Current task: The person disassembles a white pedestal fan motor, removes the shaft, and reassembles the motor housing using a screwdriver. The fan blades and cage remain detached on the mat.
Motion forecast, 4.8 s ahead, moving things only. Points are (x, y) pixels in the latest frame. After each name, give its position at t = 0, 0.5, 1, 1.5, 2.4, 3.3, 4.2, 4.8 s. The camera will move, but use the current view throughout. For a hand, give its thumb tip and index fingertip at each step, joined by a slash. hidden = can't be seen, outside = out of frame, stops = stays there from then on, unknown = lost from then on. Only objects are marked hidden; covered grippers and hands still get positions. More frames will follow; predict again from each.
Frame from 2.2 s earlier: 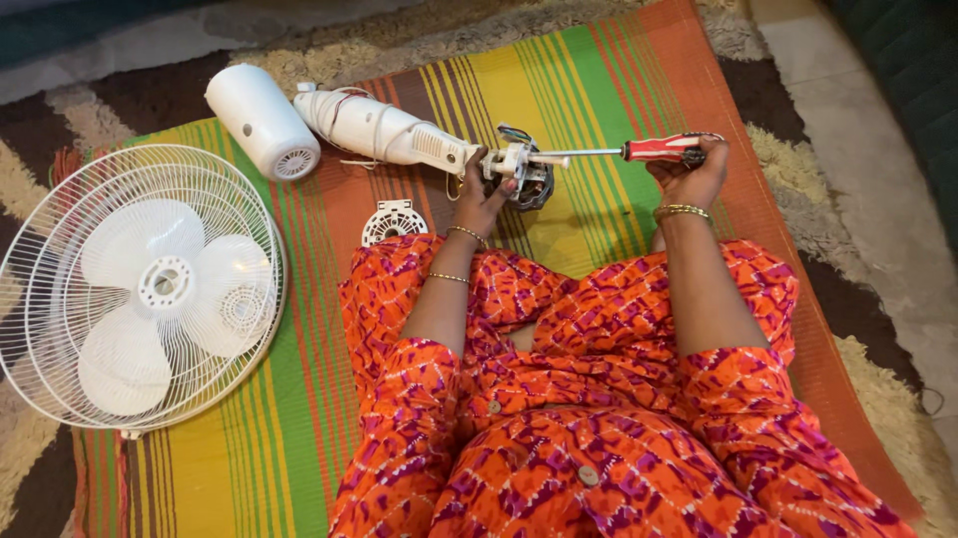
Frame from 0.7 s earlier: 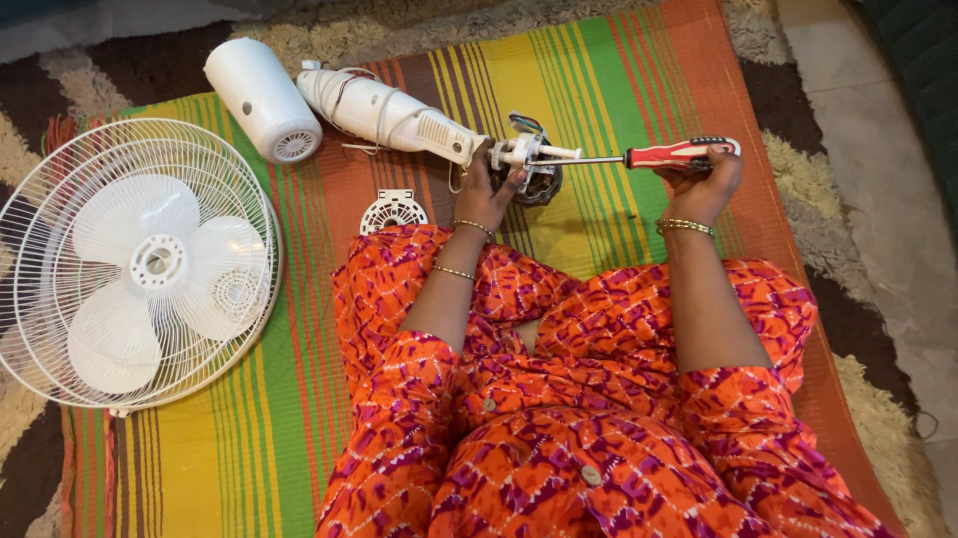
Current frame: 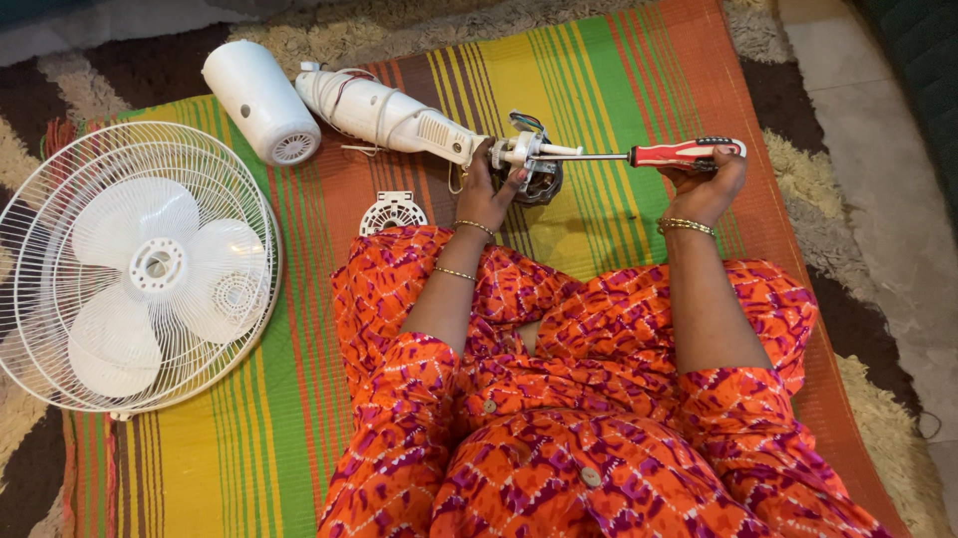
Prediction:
flag-patterned screwdriver: (651, 155) (653, 156) (651, 153) (651, 151) (649, 154) (639, 190) (647, 186) (656, 188)
right hand: (727, 151)/(713, 142) (728, 151)/(716, 144) (726, 140)/(718, 131) (669, 167)/(695, 123) (684, 137)/(679, 141) (631, 181)/(669, 169) (646, 179)/(685, 168) (663, 180)/(703, 176)

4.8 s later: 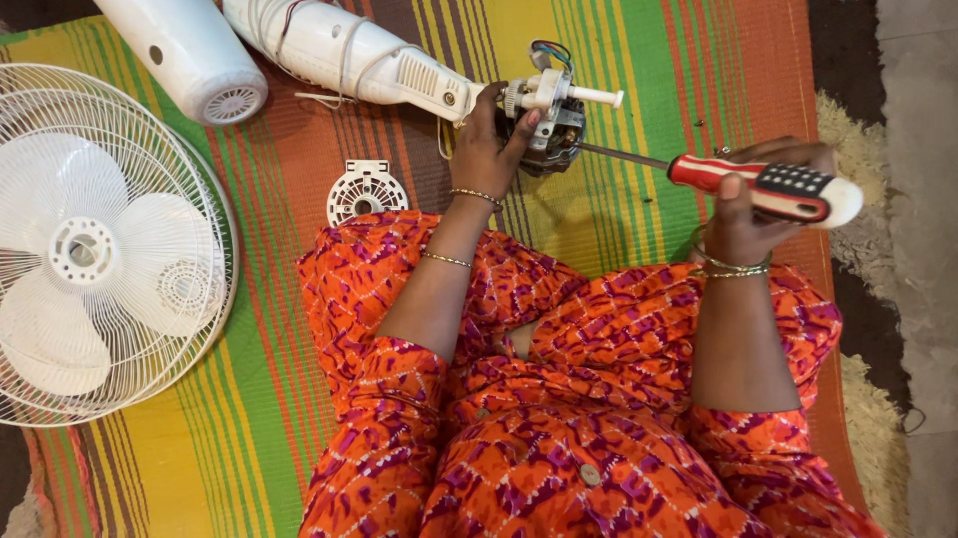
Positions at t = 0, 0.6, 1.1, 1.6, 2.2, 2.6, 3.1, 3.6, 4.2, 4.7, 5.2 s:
flag-patterned screwdriver: (711, 175) (715, 175) (689, 179) (691, 178) (690, 176) (720, 163) (662, 189) (662, 192) (688, 195) (761, 171) (736, 137)
white fan body with attached motor: (412, 78) (410, 76) (411, 76) (412, 79) (414, 77) (414, 76) (416, 73) (415, 75) (417, 78) (405, 97) (390, 111)
left hand: (537, 115)/(499, 86) (536, 115)/(498, 85) (538, 116)/(499, 85) (538, 117)/(499, 87) (539, 117)/(501, 87) (530, 114)/(502, 83) (534, 113)/(502, 76) (537, 114)/(504, 78) (534, 116)/(501, 78) (470, 131)/(481, 126) (446, 145)/(457, 136)
right hand: (725, 170)/(774, 163) (728, 164)/(773, 160) (685, 174)/(732, 164) (699, 171)/(743, 166) (691, 169)/(737, 162) (746, 156)/(786, 149) (647, 195)/(693, 182) (653, 195)/(699, 181) (692, 186)/(734, 168) (841, 157)/(822, 149) (813, 131)/(768, 115)

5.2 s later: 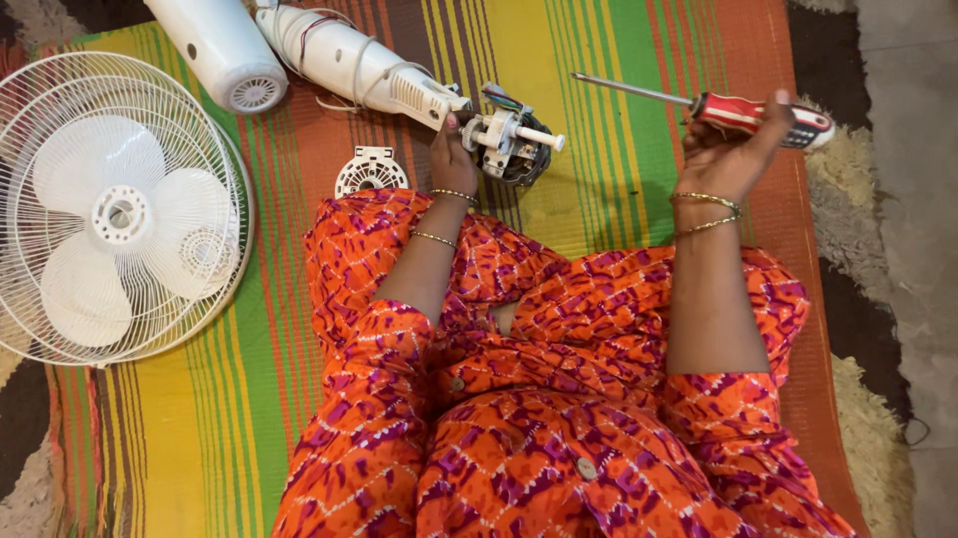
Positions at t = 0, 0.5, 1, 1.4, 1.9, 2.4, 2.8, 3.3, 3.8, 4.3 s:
flag-patterned screwdriver: (716, 109) (648, 86) (666, 104) (716, 110) (736, 107) (712, 103) (692, 101) (682, 105) (679, 96) (602, 98)
white fan body with attached motor: (401, 87) (401, 88) (397, 86) (404, 84) (407, 72) (408, 71) (413, 69) (413, 70) (416, 71) (423, 67)
left hand: (451, 119)/(462, 118) (450, 116)/(468, 119) (458, 115)/(471, 117) (467, 108)/(479, 107) (484, 105)/(482, 101) (484, 111)/(482, 101) (487, 113)/(487, 99) (486, 115)/(491, 97) (490, 118)/(498, 108) (496, 128)/(506, 112)
right hand: (782, 96)/(746, 92) (629, 97)/(671, 72) (701, 96)/(738, 79) (781, 115)/(826, 83) (822, 121)/(850, 84) (777, 91)/(811, 76) (740, 83)/(782, 76) (725, 83)/(767, 78) (719, 82)/(768, 75) (605, 146)/(626, 103)

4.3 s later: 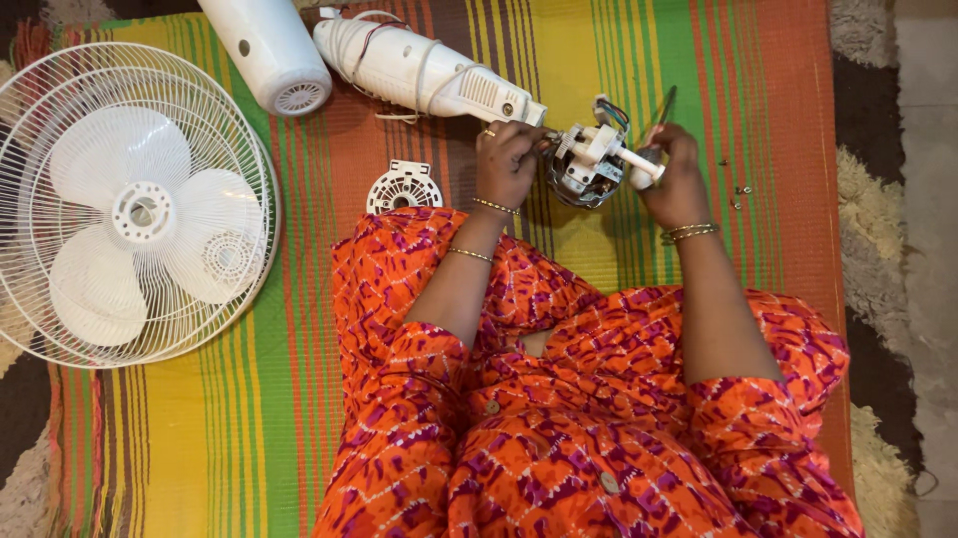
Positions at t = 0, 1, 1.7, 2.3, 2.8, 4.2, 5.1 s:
flag-patterned screwdriver: (654, 138) hidden (662, 95) stops
white fan body with attached motor: (467, 88) (485, 68) (575, 53) (469, 91) (447, 93) (469, 97) (474, 99)
left hand: (532, 152)/(544, 138) (547, 128)/(554, 117) (541, 141)/(549, 137) (541, 118)/(548, 114) (537, 121)/(532, 98) (542, 131)/(546, 116) (548, 139)/(549, 118)
right hand: (636, 177)/(661, 138) (611, 147)/(656, 121) (677, 146)/(705, 146) (617, 181)/(669, 165) (615, 202)/(671, 176) (616, 184)/(660, 165) (613, 190)/(659, 178)

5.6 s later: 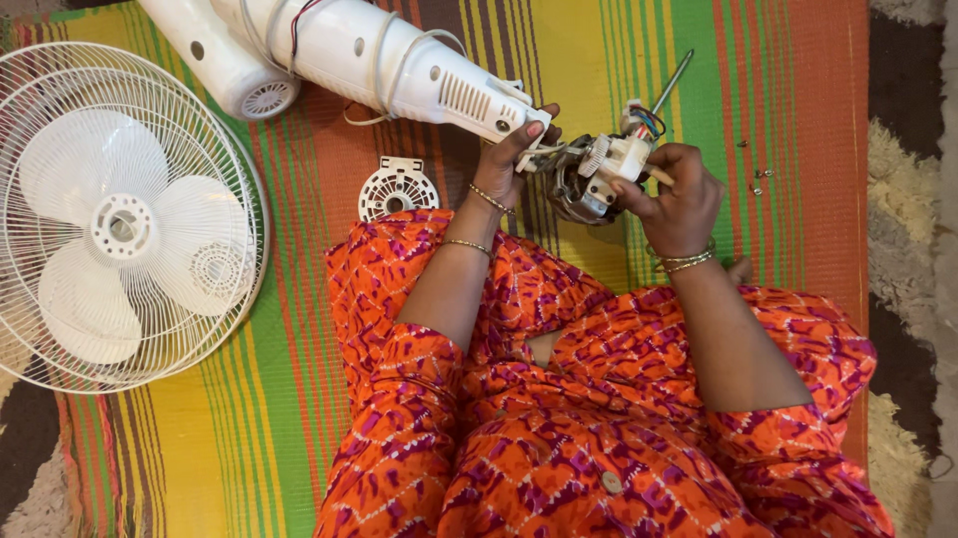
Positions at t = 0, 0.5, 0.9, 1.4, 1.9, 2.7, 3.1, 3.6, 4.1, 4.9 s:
flag-patterned screwdriver: (660, 102) (660, 102) (660, 102) (660, 102) (660, 102) (660, 102) (660, 102) (660, 102) (649, 154) (650, 161)
white fan body with attached motor: (452, 90) (450, 95) (451, 94) (459, 86) (479, 84) (470, 90) (461, 90) (460, 80) (468, 83) (466, 92)
left hand: (535, 128)/(543, 106) (537, 125)/(539, 106) (539, 121)/(544, 105) (545, 125)/(539, 105) (546, 132)/(540, 112) (530, 122)/(526, 122) (513, 109)/(507, 113) (516, 108)/(517, 106) (540, 115)/(519, 115) (530, 131)/(533, 132)
right hand: (608, 181)/(659, 158) (604, 175)/(652, 156) (604, 177)/(652, 157) (618, 157)/(661, 142) (635, 135)/(653, 134) (631, 174)/(642, 165) (617, 176)/(629, 165) (621, 169)/(639, 140) (628, 167)/(652, 133) (635, 164)/(657, 141)

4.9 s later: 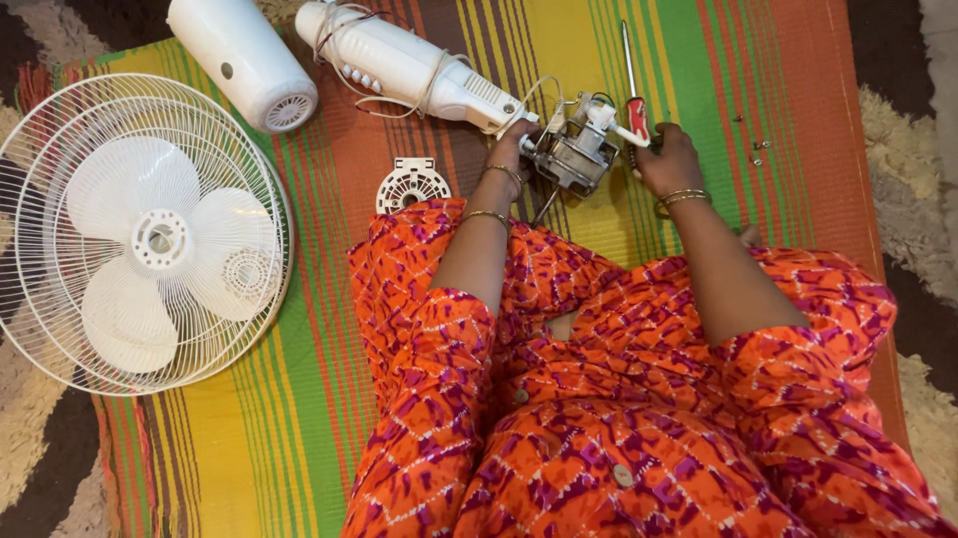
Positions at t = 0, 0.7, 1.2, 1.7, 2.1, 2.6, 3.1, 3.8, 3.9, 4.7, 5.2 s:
flag-patterned screwdriver: (636, 114) (765, 156) hidden hidden hidden (657, 68) (667, 45) (719, 107) (776, 83) outside outside
white fan body with attached motor: (467, 94) (479, 87) (484, 90) (485, 91) (487, 89) (488, 88) (487, 84) (484, 80) (492, 78) (451, 4) (452, 4)
left hand: (532, 126)/(536, 127) (546, 107)/(544, 123) (544, 111)/(549, 125) (544, 114)/(550, 132) (546, 114)/(555, 131) (549, 112)/(547, 133) (534, 112)/(550, 119) (535, 111)/(535, 104) (534, 115)/(537, 110) (533, 95)/(507, 73) (516, 94)/(507, 77)
right hand: (640, 149)/(661, 124) (792, 181)/(813, 149) (687, 203)/(712, 176) (659, 198)/(682, 175) (664, 194)/(690, 171) (658, 215)/(684, 195) (670, 197)/(703, 174) (760, 161)/(769, 154) (833, 138)/(839, 131) (911, 74)/(865, 78) (858, 87)/(856, 79)

